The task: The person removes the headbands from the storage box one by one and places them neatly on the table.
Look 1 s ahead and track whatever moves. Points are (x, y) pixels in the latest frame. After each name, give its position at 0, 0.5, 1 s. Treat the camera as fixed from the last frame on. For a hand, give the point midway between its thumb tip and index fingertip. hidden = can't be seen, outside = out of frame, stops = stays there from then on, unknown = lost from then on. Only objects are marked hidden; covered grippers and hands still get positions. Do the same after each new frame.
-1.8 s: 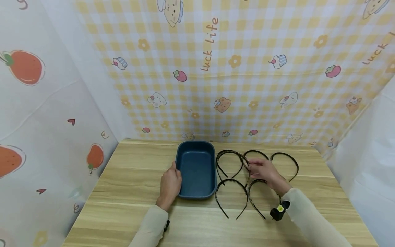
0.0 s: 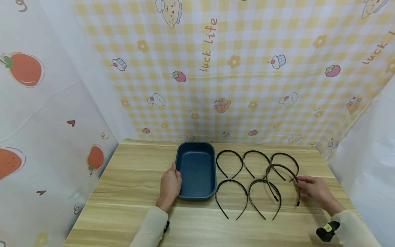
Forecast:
black headband: (283, 180) (292, 188) (300, 195)
right hand: (298, 181) (308, 188) (315, 195)

